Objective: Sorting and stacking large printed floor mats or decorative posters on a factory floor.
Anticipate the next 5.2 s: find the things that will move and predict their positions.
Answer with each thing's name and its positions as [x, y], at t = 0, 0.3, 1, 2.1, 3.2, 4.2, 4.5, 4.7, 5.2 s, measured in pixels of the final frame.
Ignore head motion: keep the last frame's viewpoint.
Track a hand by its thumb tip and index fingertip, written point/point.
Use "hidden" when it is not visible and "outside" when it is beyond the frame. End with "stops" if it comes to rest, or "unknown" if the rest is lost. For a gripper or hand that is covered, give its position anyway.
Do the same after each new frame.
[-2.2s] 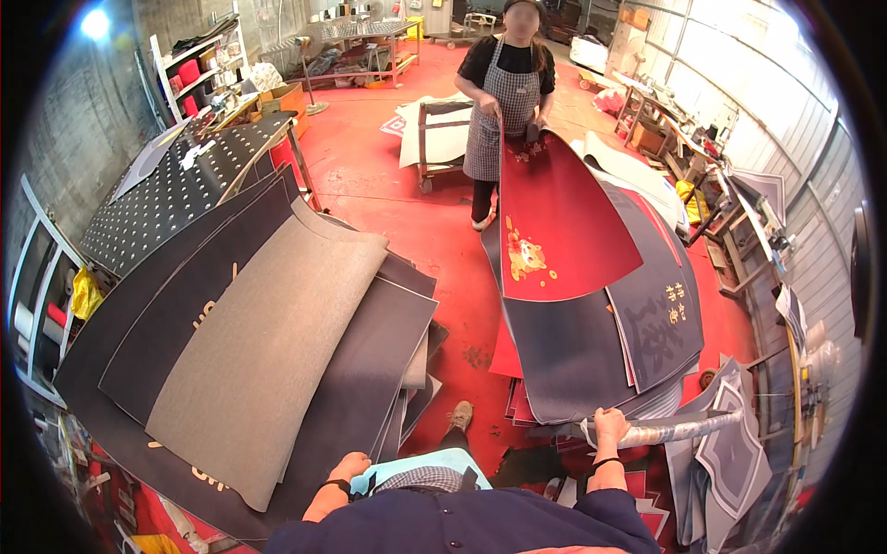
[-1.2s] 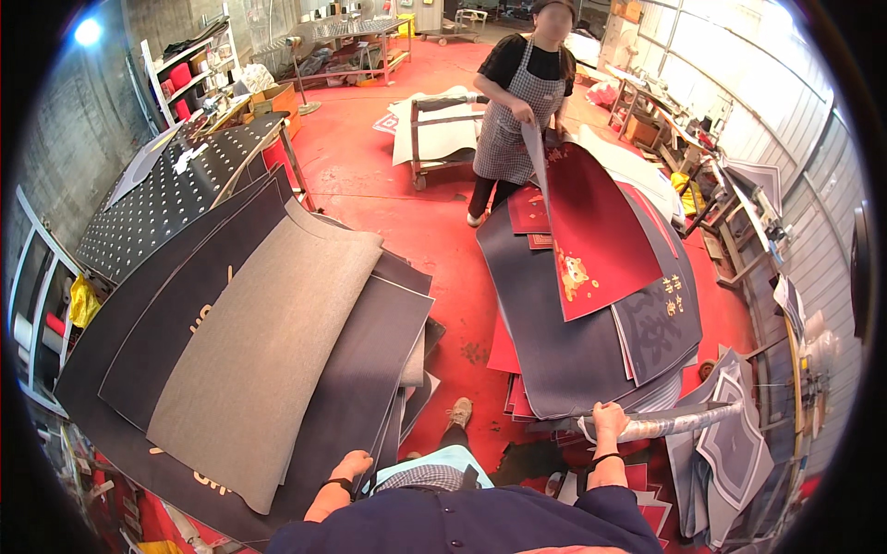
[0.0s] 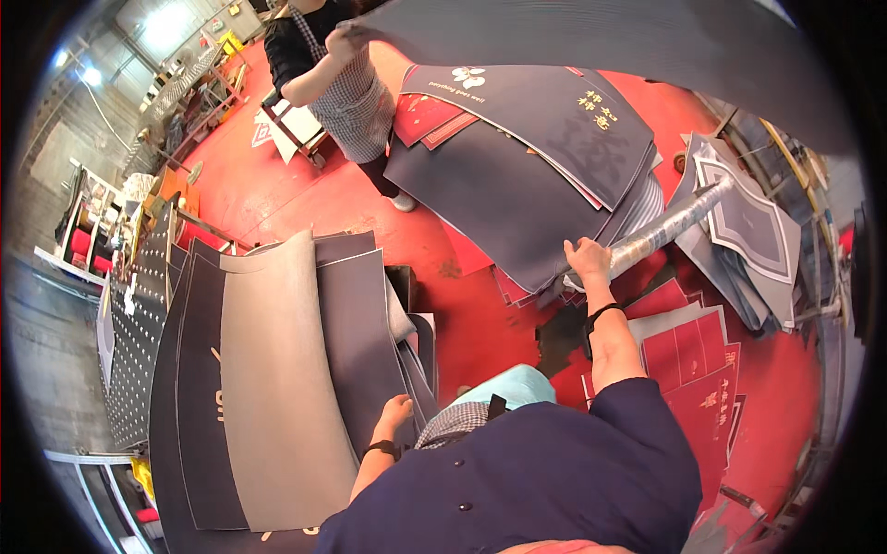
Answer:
dark gray mat with gold fruit motif and 'Everything goes well' text: [534, 118] [534, 118] [534, 118] [527, 91] [302, 271] stops
red mat with gold 吾家有喜 calligraphy: hidden hidden hidden hidden [546, 111] [669, 191] [770, 285] [763, 340] [704, 338]
red bordered mats with gold 百年好合 lettering: [423, 116] [423, 116] [423, 116] [423, 116] [423, 116] [423, 116] [423, 116] [423, 116] [524, 146]
left hand: [410, 401]/[408, 396] [423, 416]/[421, 414] [496, 248]/[496, 250] [570, 184]/[557, 194] [478, 182]/[477, 194] [590, 174]/[600, 177] [708, 276]/[717, 293] [683, 331]/[681, 352] [460, 195]/[484, 196]
right hand: [568, 243]/[581, 248] [554, 267]/[561, 267] [640, 224]/[655, 215] [644, 252]/[646, 246] [642, 248]/[643, 242] [760, 209]/[762, 211] unknown

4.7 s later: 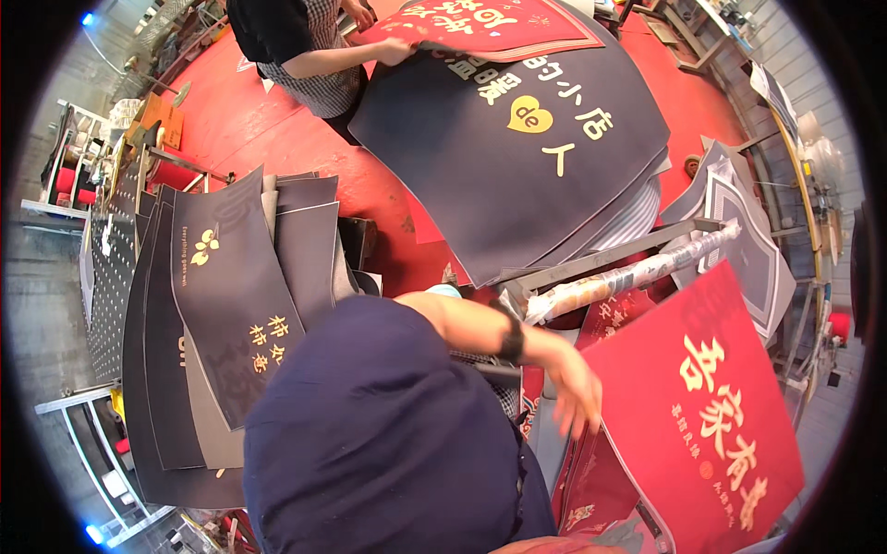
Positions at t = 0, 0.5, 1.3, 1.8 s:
red mat with gold 吾家有喜 calligraphy: [700, 415] [646, 376] stops
red bordered mats with gold 百年好合 lettering: [474, 25] [501, 92] [510, 88] [580, 167]
left hand: [598, 412]/[594, 420] [407, 172]/[436, 173] [453, 198]/[458, 195] [440, 111]/[464, 114]
right hand: [721, 514]/[719, 513] [606, 287]/[625, 281] [512, 211]/[503, 210] [681, 230]/[685, 220]

